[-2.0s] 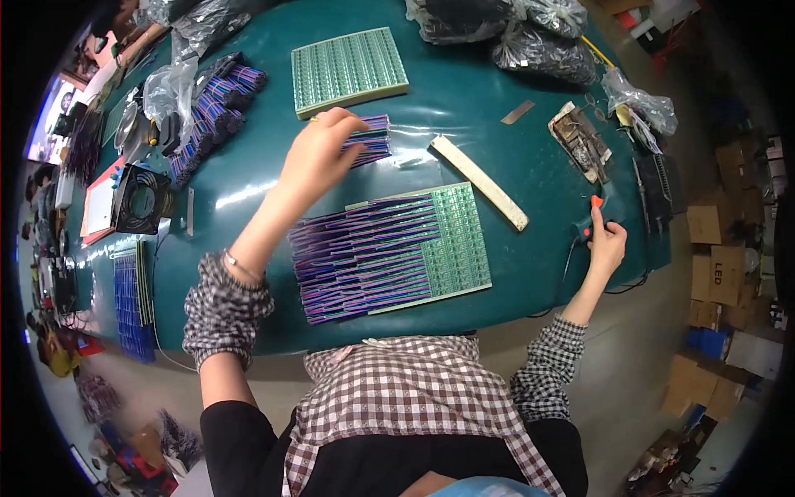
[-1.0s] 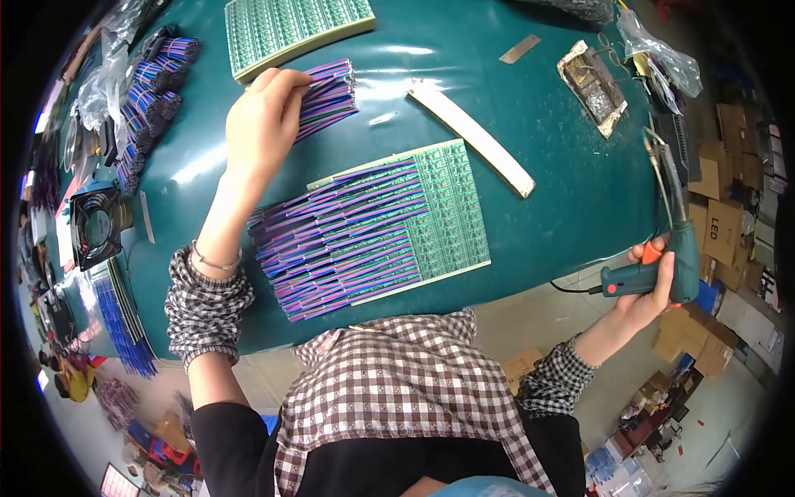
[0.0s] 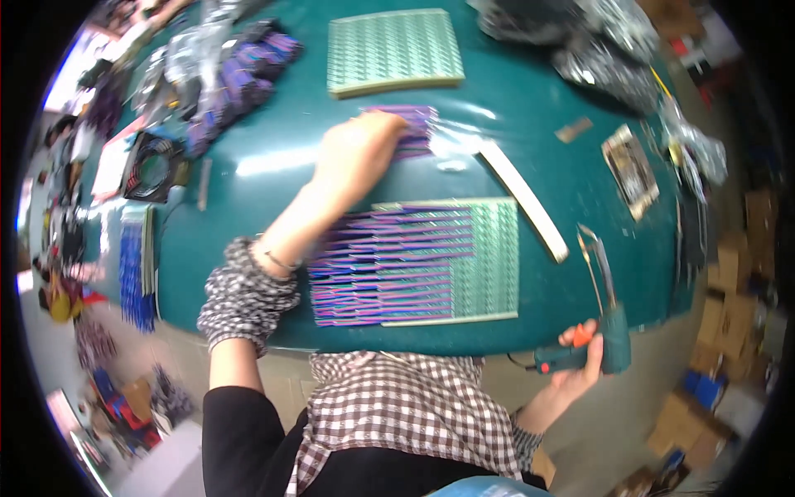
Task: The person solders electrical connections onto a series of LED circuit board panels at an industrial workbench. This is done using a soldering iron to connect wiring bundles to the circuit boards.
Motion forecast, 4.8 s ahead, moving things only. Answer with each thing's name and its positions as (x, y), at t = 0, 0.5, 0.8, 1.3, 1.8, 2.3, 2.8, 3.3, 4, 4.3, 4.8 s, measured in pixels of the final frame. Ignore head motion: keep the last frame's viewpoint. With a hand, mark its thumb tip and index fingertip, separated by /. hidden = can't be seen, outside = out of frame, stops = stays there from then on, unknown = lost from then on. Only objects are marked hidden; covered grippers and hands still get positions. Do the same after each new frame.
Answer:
teal soldering gun: (612, 321) (612, 363) (587, 401) (618, 309) (620, 284) (609, 286) (580, 292) (566, 295) (547, 300) (541, 301) (535, 301)
left hand: (401, 134)/(403, 124) (328, 145)/(323, 138) (299, 162)/(287, 160) (371, 119)/(368, 114) (392, 125)/(401, 114) (459, 226)/(478, 214) (471, 249)/(482, 236) (476, 249)/(487, 234) (474, 245)/(482, 235) stops
right hand: (601, 338)/(602, 323) (592, 385)/(592, 361) (571, 414)/(571, 389) (603, 328)/(602, 300) (610, 306)/(607, 280) (604, 310)/(595, 281) (573, 311)/(569, 290) (558, 315)/(554, 296) (532, 320)/(539, 299) (522, 320)/(533, 299) (513, 321)/(533, 298)

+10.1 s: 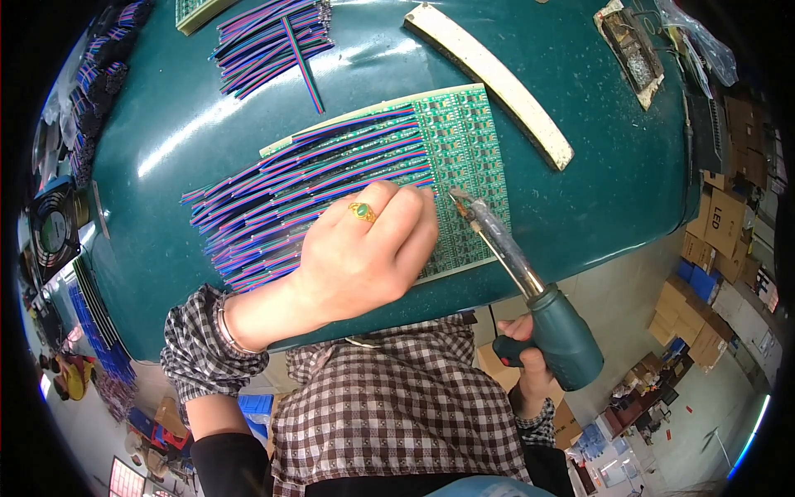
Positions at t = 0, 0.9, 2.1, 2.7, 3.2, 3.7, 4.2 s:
teal soldering gun: (549, 306) (545, 303) (549, 299) (613, 338) (618, 347) (622, 347) (604, 349)
short multicolored ribbon wire: (303, 65) (303, 65) (303, 65) (303, 65) (341, 67) (380, 126) (343, 79)
left hand: (398, 227)/(421, 199) (401, 220)/(421, 188) (408, 214)/(419, 194) (236, 88)/(204, 70) (252, 91)/(253, 54) (236, 201)/(264, 142) (192, 117)/(212, 98)
right hand: (510, 358)/(538, 297) (506, 358)/(535, 293) (511, 353)/(539, 292) (592, 400)/(572, 353) (600, 404)/(580, 358) (601, 406)/(583, 358) (581, 405)/(571, 351)

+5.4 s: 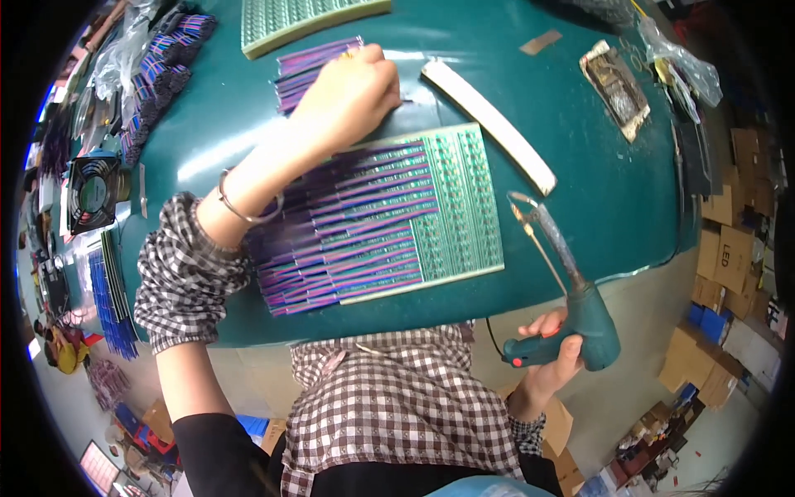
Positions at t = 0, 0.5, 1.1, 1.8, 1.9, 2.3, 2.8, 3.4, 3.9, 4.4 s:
teal soldering gun: (584, 301) (576, 295) (559, 297) (531, 296) stops
left hand: (398, 98)/(389, 89) (430, 236)/(445, 220) (425, 240)/(445, 211) (422, 235)/(440, 209) (421, 235)/(440, 209) (422, 235)/(441, 209) (421, 234)/(442, 209) (428, 231)/(442, 209) stops
right hand: (574, 343)/(565, 304) (565, 336)/(560, 304) (548, 334)/(540, 298) (502, 333)/(522, 292) stops

